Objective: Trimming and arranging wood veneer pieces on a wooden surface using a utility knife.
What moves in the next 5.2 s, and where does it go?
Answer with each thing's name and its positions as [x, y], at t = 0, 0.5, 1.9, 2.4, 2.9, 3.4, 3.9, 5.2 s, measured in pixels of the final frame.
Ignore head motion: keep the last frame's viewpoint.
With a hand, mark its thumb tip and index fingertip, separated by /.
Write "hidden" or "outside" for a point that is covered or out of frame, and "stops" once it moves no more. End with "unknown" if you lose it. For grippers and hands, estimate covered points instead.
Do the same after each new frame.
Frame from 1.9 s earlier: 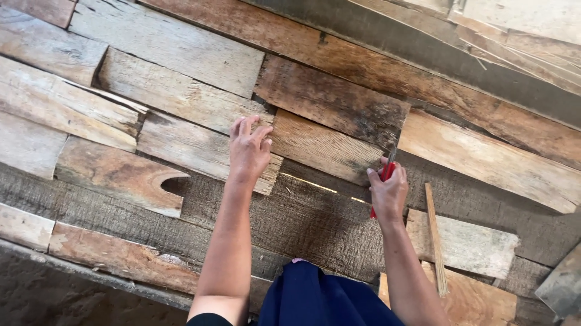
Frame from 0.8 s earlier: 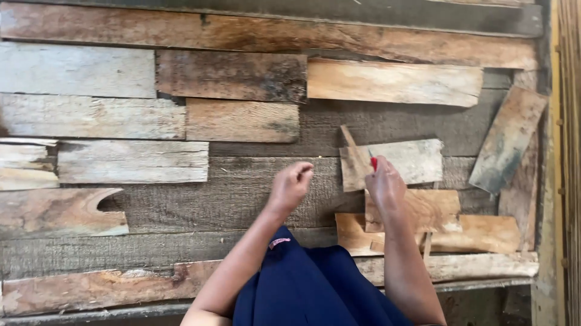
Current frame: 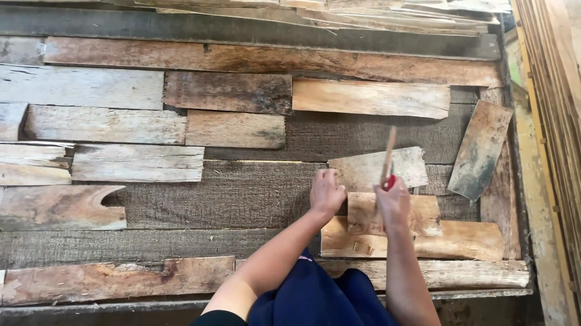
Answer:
red utility knife: [389, 182] [374, 203] [299, 202] [291, 203] [269, 226] [302, 219] [260, 178] [252, 166]
pale veneer piece with a dark-stained corner: [377, 169] [382, 166] [267, 201] [265, 203] [256, 195] [260, 209] [263, 210] [265, 206]
long thin veneer strip: [387, 163] [396, 168] [402, 191] stops
left hand: [344, 188]/[336, 175] [342, 175]/[340, 160] [264, 243]/[264, 244] [259, 219]/[247, 204] [248, 209]/[251, 207] [258, 223]/[240, 197] [279, 231]/[258, 189] [279, 236]/[252, 187]
right hand: [370, 189]/[382, 185] [364, 211]/[373, 201] [290, 216]/[295, 206] [278, 223]/[292, 210] [260, 239]/[267, 231] [290, 213]/[294, 209] [254, 186]/[263, 185] [251, 174]/[258, 172]

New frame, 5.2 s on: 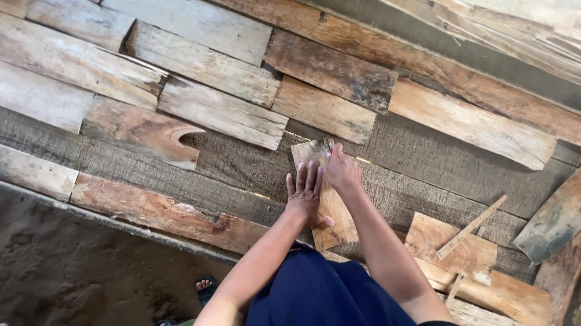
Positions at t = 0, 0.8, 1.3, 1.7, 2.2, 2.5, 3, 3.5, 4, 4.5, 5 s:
red utility knife: [330, 151] [330, 157] [332, 166] [334, 170] [338, 179] [338, 184] [342, 198] [345, 213] [348, 221] [354, 246] [362, 258]
left hand: [333, 228]/[320, 171] [334, 228]/[320, 171] [334, 227]/[320, 170] [334, 228]/[320, 171] [331, 226]/[320, 171] [329, 224]/[320, 170] [333, 225]/[319, 169] [334, 226]/[320, 170] [348, 202]/[329, 168] [349, 203]/[328, 167] [338, 200]/[318, 171]
right hand: [327, 160]/[332, 160] [325, 168]/[331, 169] [331, 176]/[338, 176] [332, 183]/[337, 182] [337, 190]/[341, 189] [338, 194]/[341, 193] [342, 210]/[347, 210] [346, 228]/[349, 226] [346, 232]/[351, 232] [355, 259]/[357, 258] [359, 263]/[365, 264]

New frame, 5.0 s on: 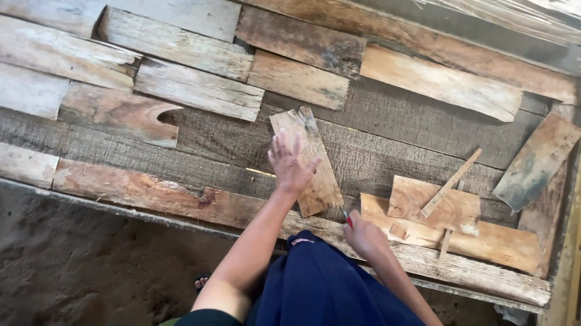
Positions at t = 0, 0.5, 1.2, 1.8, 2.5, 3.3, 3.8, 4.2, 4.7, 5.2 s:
red utility knife: [349, 220] [352, 204] [353, 194] [361, 206] [429, 172] [366, 157] [364, 152] [363, 145] [359, 143] [359, 143]
pale veneer piece with a dark-stained corner: [307, 163] [307, 157] [313, 167] [281, 139] [374, 130] [313, 124] stops
dark-tipped veneer strip: hidden hidden [333, 159] [299, 197] stops
left hand: [319, 164]/[298, 140] [296, 173]/[277, 161] [317, 181]/[314, 182] [293, 160]/[294, 156] [328, 167]/[330, 148] [251, 120]/[259, 103] [257, 118]/[261, 107] [263, 119]/[260, 105] stops
right hand: [345, 224]/[352, 226] [334, 193]/[339, 192] [340, 200]/[347, 197] [348, 186]/[351, 182] [420, 154]/[429, 146] [356, 144]/[365, 135] [353, 140]/[365, 127] [351, 140]/[363, 130] [348, 144]/[361, 128] [348, 145]/[361, 128]

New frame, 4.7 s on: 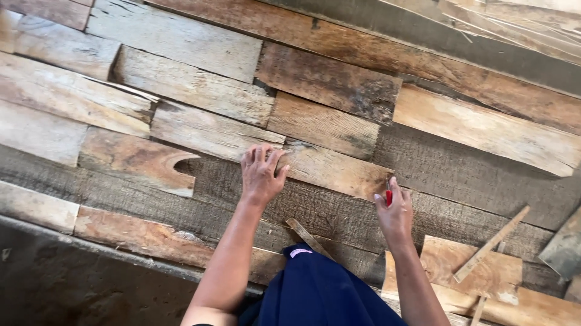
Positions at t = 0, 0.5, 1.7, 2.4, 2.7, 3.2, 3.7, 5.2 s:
red utility knife: [389, 197] [387, 196] [438, 242] [485, 291] [531, 301] [461, 301] [503, 284] [485, 202]
brown veneer piece with swirled grain: [471, 271] [471, 271] [472, 266] [465, 266] [446, 268] [386, 239] [452, 203] [430, 159]
long thin veneer strip: [491, 244] [491, 244] [491, 244] [503, 234] [538, 247] [516, 237] stops
short thin veneer strip: [478, 311] [478, 311] [478, 311] [494, 304] [502, 300] [495, 277] stops
left hand: [285, 168]/[281, 154] [287, 168]/[281, 154] [370, 200]/[378, 181] [429, 253]/[422, 250] [403, 228]/[397, 217] [327, 213]/[328, 201] [358, 215]/[357, 198] [374, 158]/[375, 142]
right hand: [376, 198]/[392, 179] [376, 198]/[391, 178] [431, 239]/[435, 237] [472, 276]/[475, 279] [515, 295]/[514, 295] [445, 281]/[452, 265] [498, 260]/[508, 255] [475, 187]/[483, 179]

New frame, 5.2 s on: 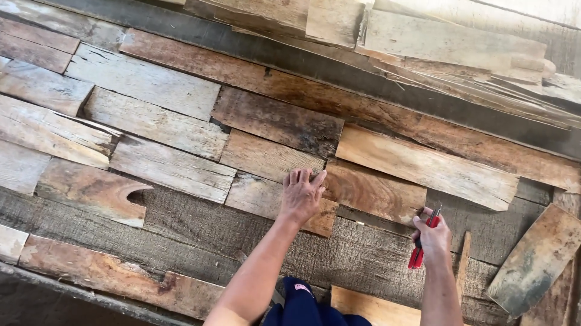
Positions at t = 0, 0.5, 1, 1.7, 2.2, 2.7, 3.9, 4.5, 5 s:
red utility knife: [426, 235] [424, 227] [426, 223] [425, 224] [434, 245] [428, 247] [288, 251] [237, 228] hidden
brown veneer piece with swirled grain: [375, 193] [375, 192] [374, 189] [373, 192] [376, 198] [378, 196] [239, 260] stops
left hand: [321, 191]/[322, 176] [320, 193]/[326, 171] [321, 192]/[325, 175] [321, 194]/[325, 176] [315, 198]/[321, 175] [314, 197]/[323, 180] [220, 268]/[185, 258] [261, 272]/[228, 238] [263, 266]/[228, 235]
right hand: [416, 221]/[424, 213] [414, 219]/[422, 218] [415, 220]/[422, 213] [413, 220]/[423, 213] [426, 225]/[429, 222] [416, 230]/[425, 230] [278, 270]/[277, 245] [231, 239]/[241, 233] [218, 223]/[228, 220]

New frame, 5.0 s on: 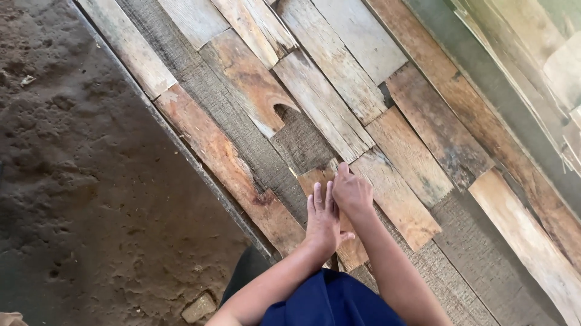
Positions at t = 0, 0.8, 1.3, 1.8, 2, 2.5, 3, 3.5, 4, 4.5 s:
right hand: [335, 177]/[341, 179] [337, 183]/[342, 183] [341, 190]/[348, 191] [351, 204]/[354, 204] [353, 207]/[356, 207] [360, 218]/[362, 218] [364, 227]/[369, 230] [373, 245]/[377, 247] [379, 258]/[382, 260] [383, 270]/[385, 271]

